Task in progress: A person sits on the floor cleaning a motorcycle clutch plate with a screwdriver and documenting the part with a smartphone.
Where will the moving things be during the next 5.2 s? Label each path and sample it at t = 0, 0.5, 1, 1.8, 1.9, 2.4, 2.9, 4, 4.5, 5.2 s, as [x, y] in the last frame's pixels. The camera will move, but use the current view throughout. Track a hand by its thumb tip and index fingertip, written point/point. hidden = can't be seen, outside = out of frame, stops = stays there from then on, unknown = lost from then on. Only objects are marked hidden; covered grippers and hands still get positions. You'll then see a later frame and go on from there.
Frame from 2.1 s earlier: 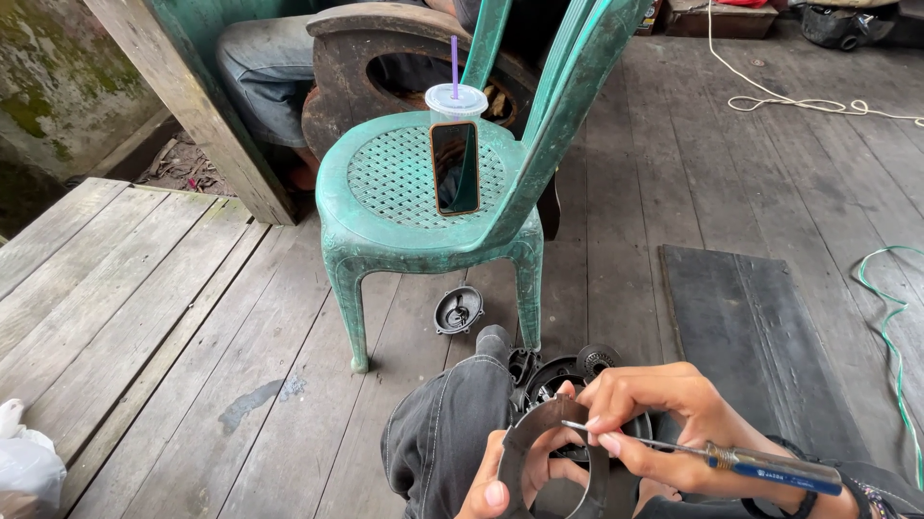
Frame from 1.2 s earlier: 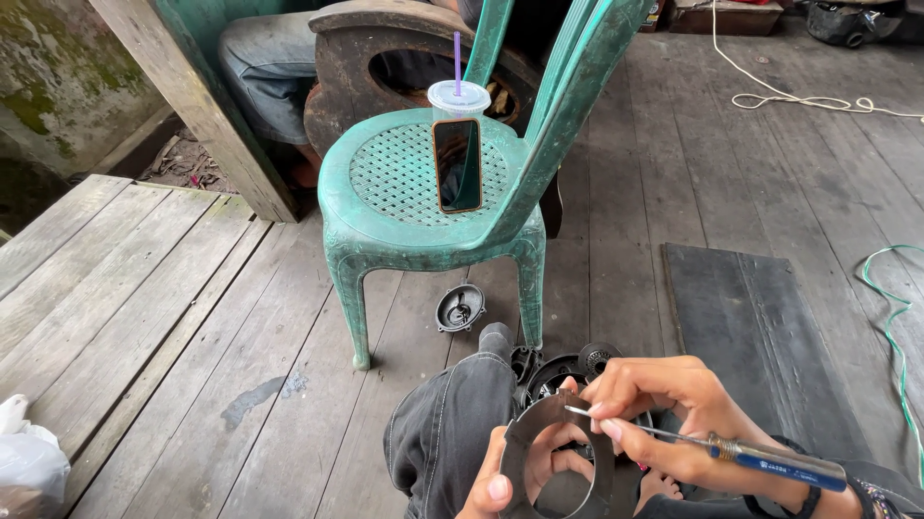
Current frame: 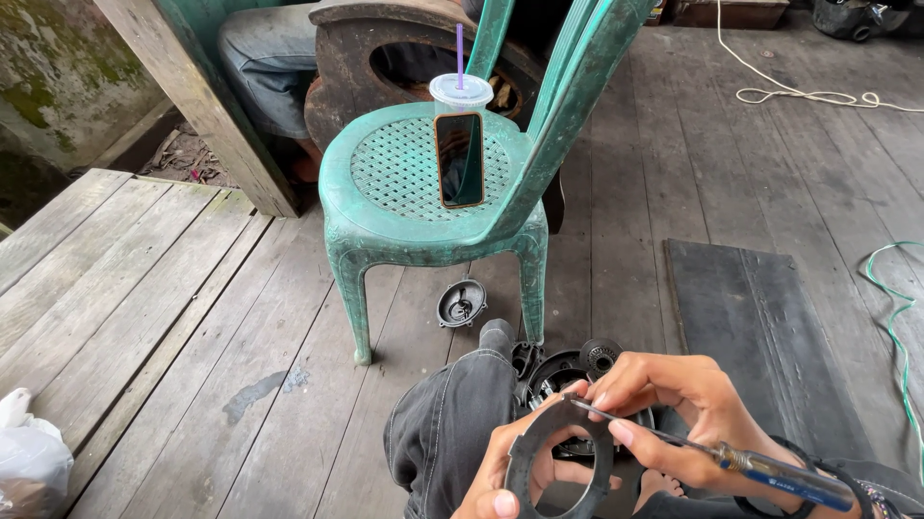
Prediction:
dark metal clutch plate ring: [560, 464] [559, 467] [560, 463] [560, 467] [561, 467] [562, 466] [566, 464] [555, 466] [515, 474] [528, 481]
blue-handled screwdriver: [719, 454] [713, 478] [712, 463] [717, 466] [718, 466] [715, 462] [724, 467] [710, 447] [660, 446] [690, 459]
left hand: [522, 491]/[585, 383] [522, 494]/[580, 392] [521, 495]/[581, 394] [520, 492]/[586, 400] [520, 495]/[585, 398] [521, 496]/[581, 398] [522, 493]/[592, 409] [512, 504]/[578, 410] outside/[532, 395] [491, 509]/[562, 428]
right hand: [627, 437]/[613, 422] [615, 449]/[620, 445] [614, 444]/[617, 440] [616, 445]/[620, 443] [616, 447]/[622, 445] [617, 446]/[620, 443] [624, 448]/[632, 443] [613, 443]/[621, 436] [569, 443]/[568, 437] [598, 456]/[598, 450]

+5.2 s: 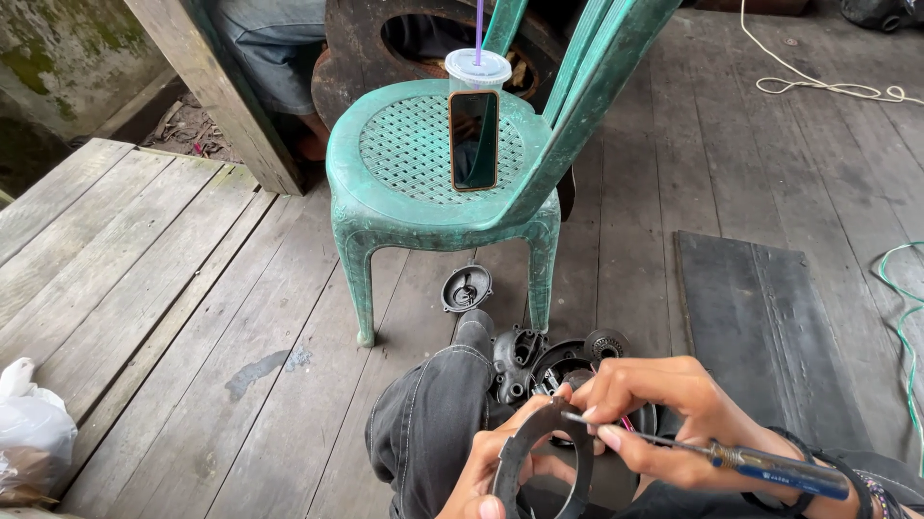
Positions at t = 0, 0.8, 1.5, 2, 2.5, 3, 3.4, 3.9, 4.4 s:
dark metal clutch plate ring: [543, 467] [562, 459] [564, 457] [563, 461] [523, 448] [522, 458] [522, 459] [522, 455] [534, 456]
blue-handled screwdriver: [713, 453] [725, 472] [731, 471] [734, 417] [609, 307] [582, 387] hidden hidden hidden
pink toothbrush: [628, 425] [628, 425] [628, 425] [628, 425] [628, 425] [628, 425] [628, 425] [628, 425] [615, 410]
left hand: [506, 495]/[577, 414] [526, 487]/[585, 386] [535, 485]/[591, 387] [523, 494]/[593, 432] [520, 454]/[532, 381] [519, 453]/[540, 390] [519, 464]/[540, 390] [522, 464]/[544, 386] [519, 489]/[557, 387]
right hand: [616, 444]/[617, 439] [620, 442]/[628, 435] [628, 445]/[631, 438] [632, 382]/[628, 381] [634, 337]/[636, 335] [598, 403]/[605, 400] [584, 418]/[592, 417] [605, 411]/[608, 396] [609, 421]/[615, 419]

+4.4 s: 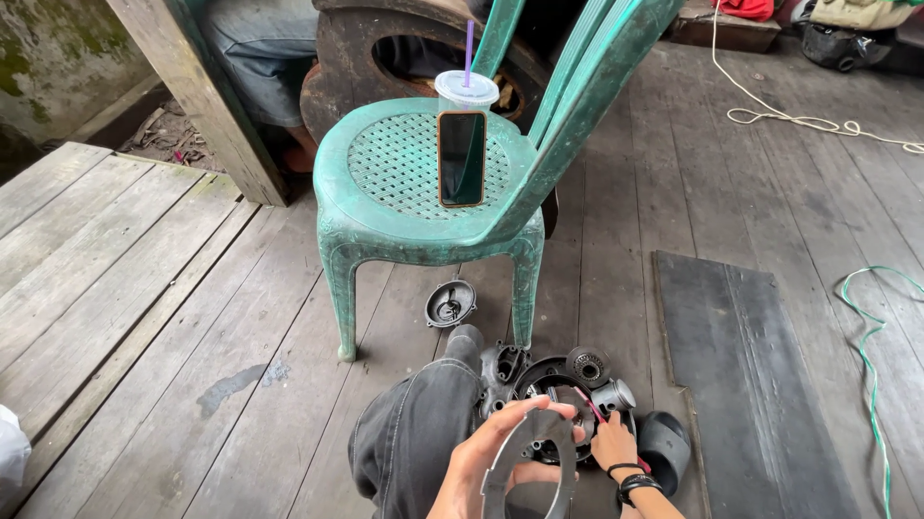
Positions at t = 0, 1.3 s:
dark metal clutch plate ring: [528, 470] [566, 404]
pink toothbrush: [606, 424] [692, 376]
left hand: [514, 502]/[550, 401] [490, 392]/[575, 346]
right hand: [599, 437]/[605, 435] [703, 365]/[702, 388]

